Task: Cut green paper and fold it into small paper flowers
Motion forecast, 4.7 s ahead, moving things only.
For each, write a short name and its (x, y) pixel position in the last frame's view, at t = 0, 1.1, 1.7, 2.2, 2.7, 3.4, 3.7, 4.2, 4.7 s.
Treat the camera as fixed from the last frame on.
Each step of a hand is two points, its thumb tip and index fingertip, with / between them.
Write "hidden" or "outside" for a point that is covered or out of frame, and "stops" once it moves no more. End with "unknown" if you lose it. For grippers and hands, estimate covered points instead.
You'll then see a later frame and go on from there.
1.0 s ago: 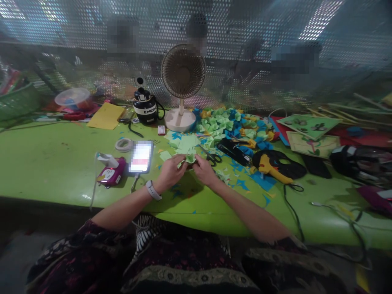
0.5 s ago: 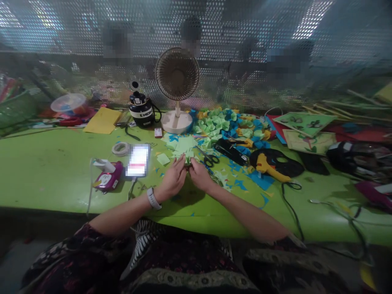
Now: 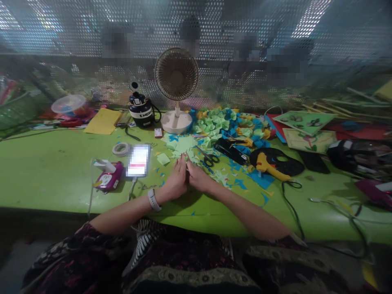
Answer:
left hand: (184, 180)/(187, 155) (185, 159)/(189, 154) (184, 162)/(186, 155) (182, 160)/(182, 155) (182, 160)/(181, 155) (180, 158)/(179, 155) (180, 158)/(179, 155) (180, 157)/(179, 152) (183, 159)/(179, 163)
right hand: (185, 176)/(182, 155) (187, 160)/(181, 162) (187, 163)/(183, 154) (188, 162)/(188, 156) stops

